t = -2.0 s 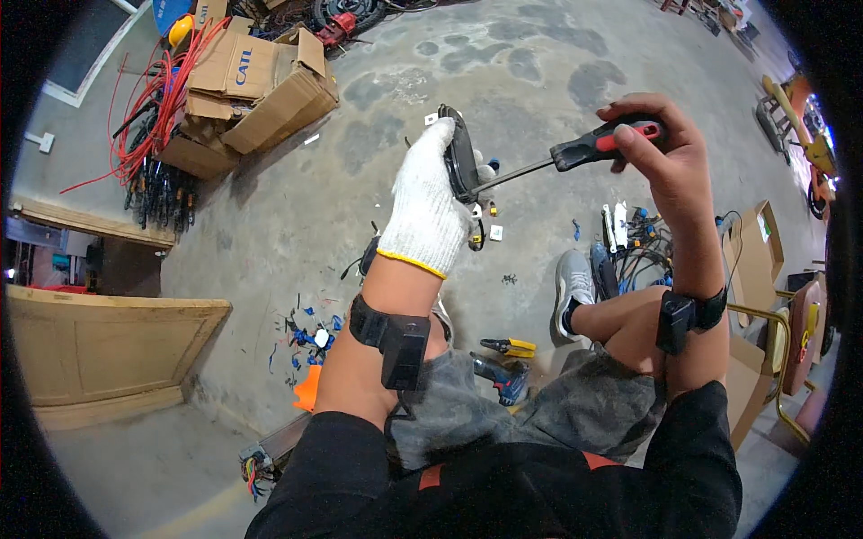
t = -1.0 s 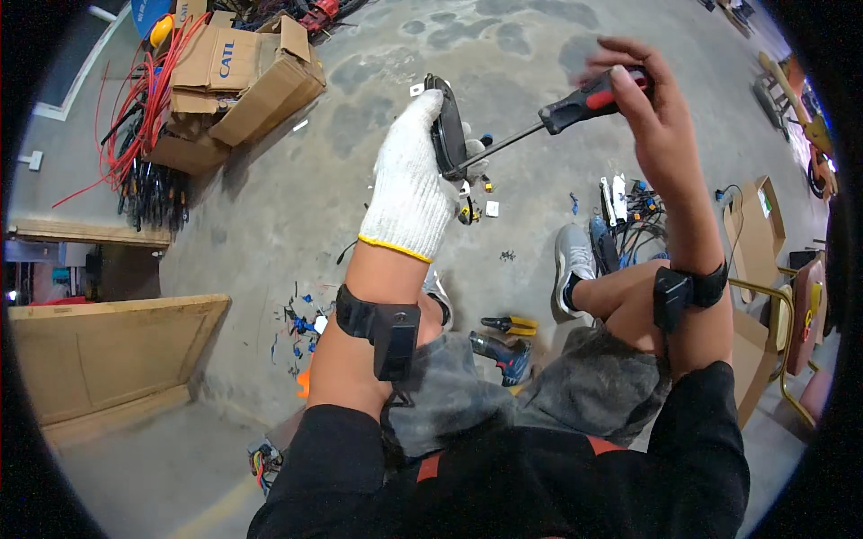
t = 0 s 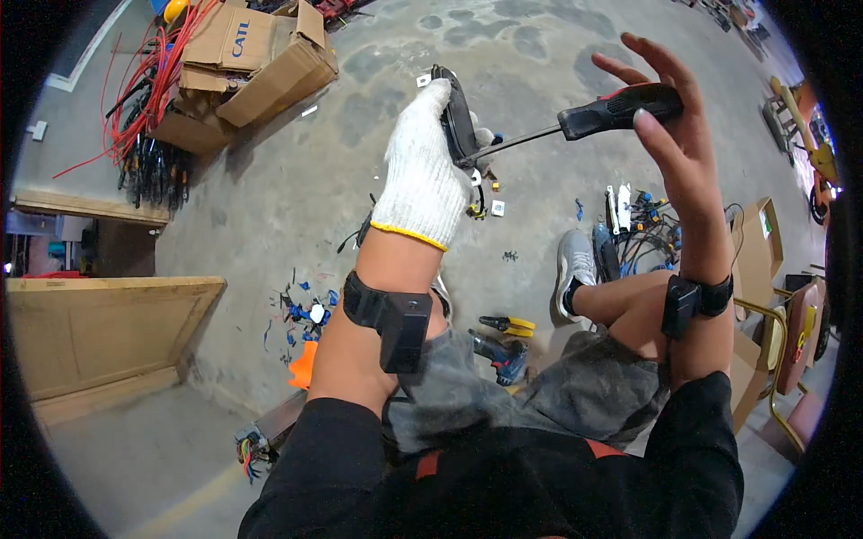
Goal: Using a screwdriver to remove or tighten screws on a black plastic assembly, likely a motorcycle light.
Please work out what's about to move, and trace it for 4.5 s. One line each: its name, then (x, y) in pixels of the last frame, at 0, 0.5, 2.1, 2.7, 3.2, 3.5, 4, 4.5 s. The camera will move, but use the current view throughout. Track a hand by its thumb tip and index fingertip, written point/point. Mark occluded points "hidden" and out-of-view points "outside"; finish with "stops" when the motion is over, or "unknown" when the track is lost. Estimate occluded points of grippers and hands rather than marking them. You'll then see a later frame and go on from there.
black and red screwdriver: (591, 119) (584, 128) (624, 106) (591, 203) hidden hidden hidden (565, 247)
black plastic light assembly: (457, 119) (459, 125) (479, 113) (481, 112) (517, 103) (500, 92) (503, 82) (522, 87)
left hand: (438, 84)/(453, 97) (439, 92)/(454, 102) (461, 76)/(476, 90) (461, 81)/(476, 93) (522, 108)/(541, 141) (513, 103)/(531, 138) (510, 93)/(536, 120) (505, 60)/(536, 67)
right hand: (643, 100)/(641, 42) (622, 122)/(622, 91) (666, 78)/(669, 61) (555, 156)/(563, 164) (519, 269)/(527, 267) (522, 277)/(531, 275) (521, 273)/(530, 270) (564, 182)/(557, 183)

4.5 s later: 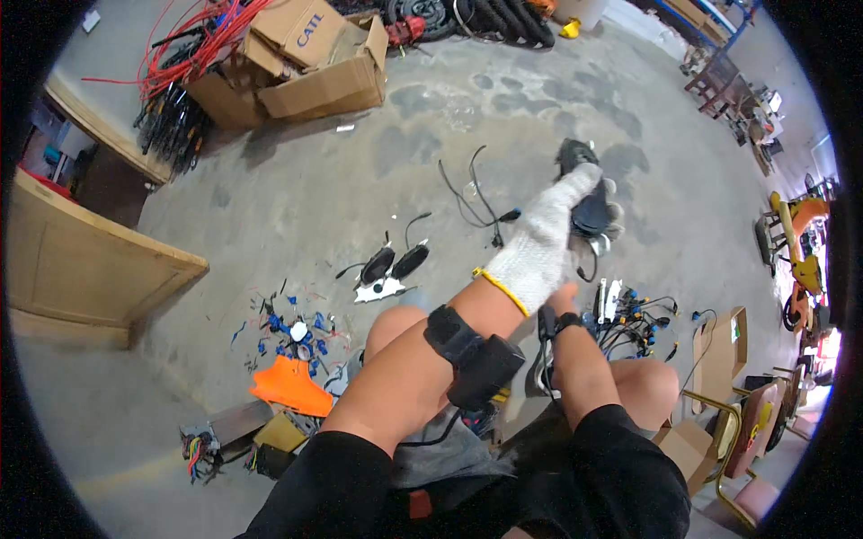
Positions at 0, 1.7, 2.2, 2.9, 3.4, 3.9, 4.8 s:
black and red screwdriver: (546, 325) hidden hidden (656, 262) (662, 232) (672, 227) (671, 236)
black plastic light assembly: (585, 191) (563, 214) (554, 211) (563, 215) (556, 212) stops
left hand: (582, 166)/(600, 177) (563, 183)/(572, 195) (561, 195)/(565, 204) (577, 202)/(576, 207) (566, 197)/(572, 204) (568, 201)/(566, 205) (565, 203)/(560, 206)
right hand: (559, 266)/(552, 266) (592, 256)/(595, 252) (589, 256)/(592, 251) (716, 213)/(698, 210) (688, 218)/(708, 193) (695, 210)/(720, 194) (691, 228)/(734, 201)

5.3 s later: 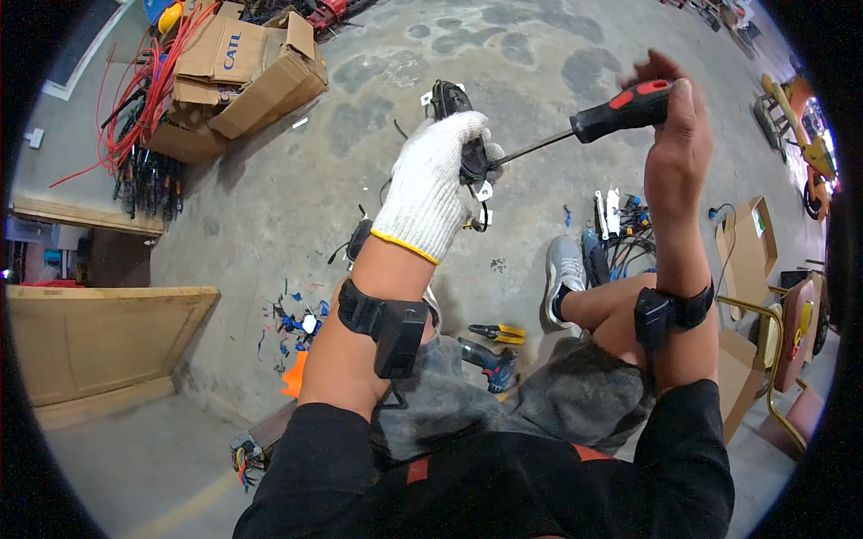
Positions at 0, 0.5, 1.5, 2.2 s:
black and red screwdriver: (600, 120) (583, 121) (574, 121) (574, 125)
black plastic light assembly: (464, 136) (451, 130) (437, 122) (435, 123)
left hand: (476, 119)/(476, 121) (470, 122)/(459, 123) (451, 109)/(447, 117) (448, 109)/(450, 117)
right hand: (680, 79)/(651, 54) (654, 72)/(624, 57) (641, 76)/(612, 67) (608, 89)/(613, 67)

